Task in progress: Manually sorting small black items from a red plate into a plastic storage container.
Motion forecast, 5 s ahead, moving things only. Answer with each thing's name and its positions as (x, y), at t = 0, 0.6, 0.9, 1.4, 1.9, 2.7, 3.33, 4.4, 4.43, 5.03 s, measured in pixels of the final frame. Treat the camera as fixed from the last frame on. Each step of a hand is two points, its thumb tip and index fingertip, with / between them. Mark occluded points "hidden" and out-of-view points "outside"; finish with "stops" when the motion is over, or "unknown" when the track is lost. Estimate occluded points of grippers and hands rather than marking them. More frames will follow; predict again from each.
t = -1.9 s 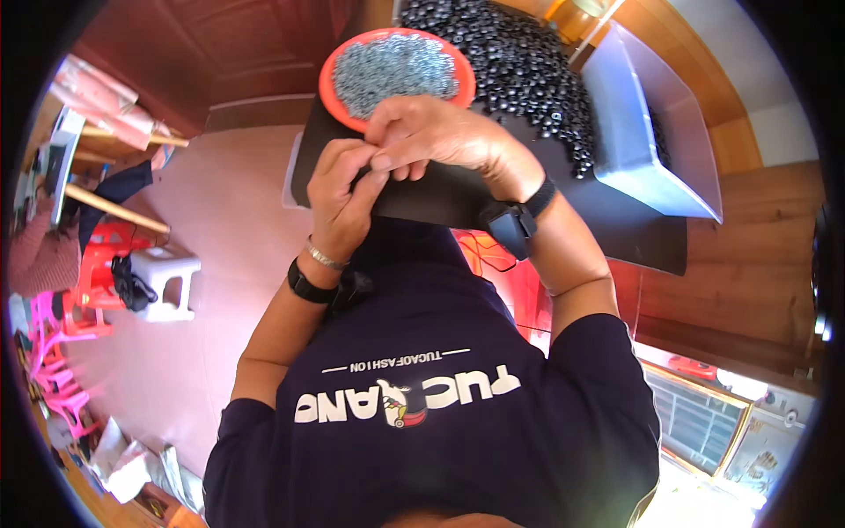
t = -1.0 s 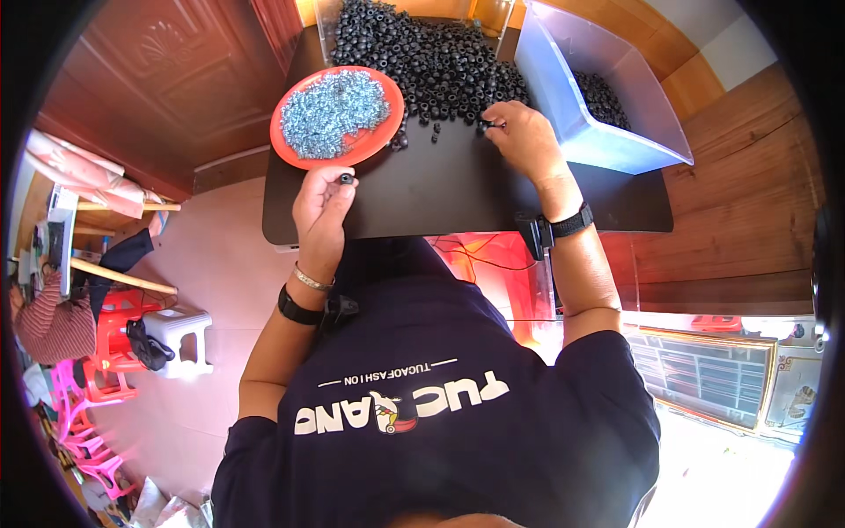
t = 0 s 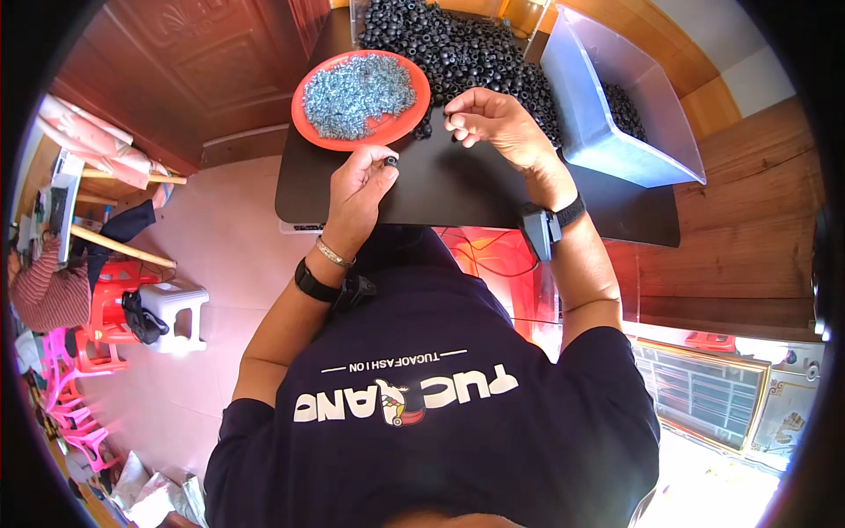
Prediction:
round black plastic bead: (391, 161) (391, 163) (391, 163) (399, 169) (402, 175) (402, 175) (402, 175) (406, 180) stops
small black plastic insert: (448, 115) (435, 147) (423, 155) hidden hidden hidden hidden hidden hidden hidden
left hand: (392, 170)/(394, 158) (394, 171)/(395, 160) (393, 172)/(395, 160) (401, 178)/(400, 162) (405, 181)/(404, 169) (414, 186)/(410, 171) (405, 182)/(398, 171) (412, 186)/(408, 173) stops
right hand: (454, 120)/(448, 114) (445, 147)/(423, 135) (430, 153)/(421, 149) (410, 167)/(416, 171) (408, 169)/(416, 172) (412, 176)/(408, 165) (426, 160)/(409, 163) (423, 177)/(427, 170) stops

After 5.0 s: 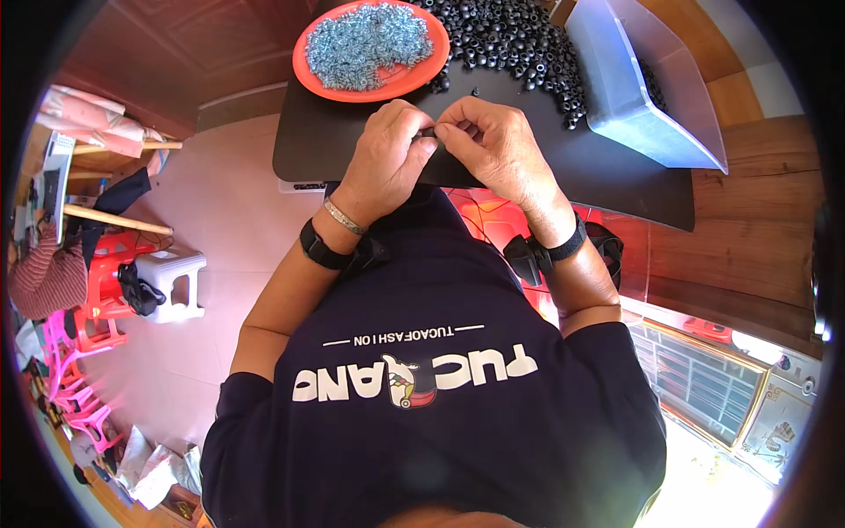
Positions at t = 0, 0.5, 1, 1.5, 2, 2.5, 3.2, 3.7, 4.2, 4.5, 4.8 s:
round black plastic bead: (425, 133) (427, 134) (422, 129) (410, 138) (424, 144) (425, 146) (424, 145) (421, 149) (437, 148) (586, 77) hidden
small black plastic insert: hidden hidden hidden (423, 138) (435, 143) (437, 147) (435, 150) (433, 151) hidden hidden hidden
left hand: (430, 141)/(428, 128) (428, 141)/(424, 131) (420, 137)/(417, 133) (415, 144)/(410, 129) (425, 152)/(427, 130) (433, 150)/(428, 132) (425, 149)/(433, 132) (416, 153)/(429, 132) (424, 148)/(437, 123) (404, 132)/(412, 117) (419, 128)/(423, 121)
right hand: (444, 131)/(447, 128) (445, 133)/(441, 126) (438, 132)/(435, 124) (433, 138)/(428, 130) (437, 154)/(436, 142) (457, 141)/(422, 147) (447, 142)/(424, 157) (452, 145)/(425, 157) (438, 165)/(437, 144) (581, 96)/(598, 76) (650, 63)/(664, 47)

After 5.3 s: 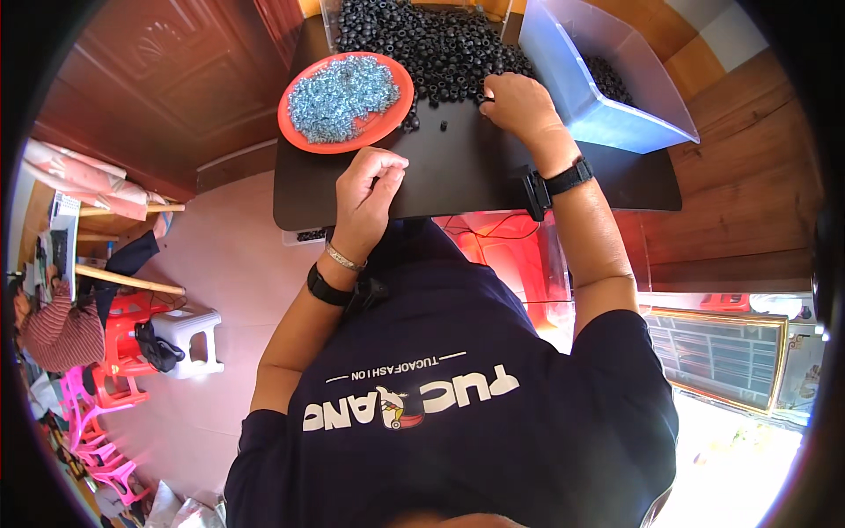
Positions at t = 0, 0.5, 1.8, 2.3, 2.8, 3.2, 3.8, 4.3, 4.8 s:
round black plastic bead: hidden hidden (406, 174) (401, 175) (400, 179) (391, 181) (390, 176) (394, 182) (396, 188)
left hand: (396, 172)/(402, 168) (397, 173)/(403, 168) (409, 184)/(403, 168) (404, 183)/(398, 167) (404, 185)/(397, 169) (396, 187)/(392, 172) (391, 184)/(385, 166) (395, 187)/(385, 173) (402, 192)/(393, 178)
right hand: (491, 99)/(493, 96) (493, 96)/(488, 91) (415, 157)/(397, 153) (415, 159)/(395, 155) (411, 164)/(398, 157) (415, 154)/(402, 152) (403, 174)/(393, 159) (403, 176)/(398, 170) (404, 175)/(400, 173)

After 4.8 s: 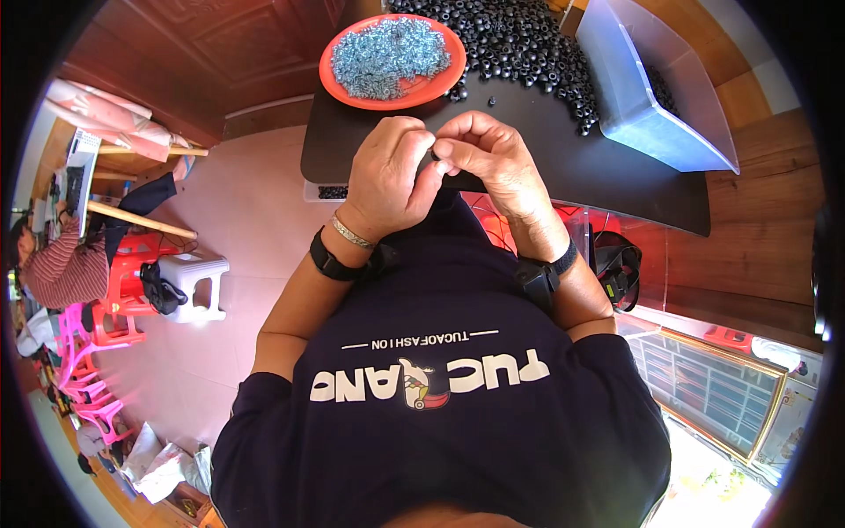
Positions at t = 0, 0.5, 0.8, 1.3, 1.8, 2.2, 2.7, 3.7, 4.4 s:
round black plastic bead: (433, 154) (437, 148) (429, 147) (422, 150) (428, 149) (426, 151) (427, 153) (420, 151) (413, 139)
left hand: (438, 160)/(431, 143) (436, 155)/(434, 139) (433, 153)/(430, 139) (428, 158)/(421, 141) (426, 158)/(426, 137) (417, 149)/(427, 150) stops
right hand: (443, 142)/(439, 140) (454, 133)/(445, 133) (444, 140)/(441, 134) (433, 144)/(432, 135) (436, 151)/(442, 133) (437, 162)/(442, 143) (430, 163)/(430, 141) (425, 163)/(428, 141) (439, 133)/(427, 110)

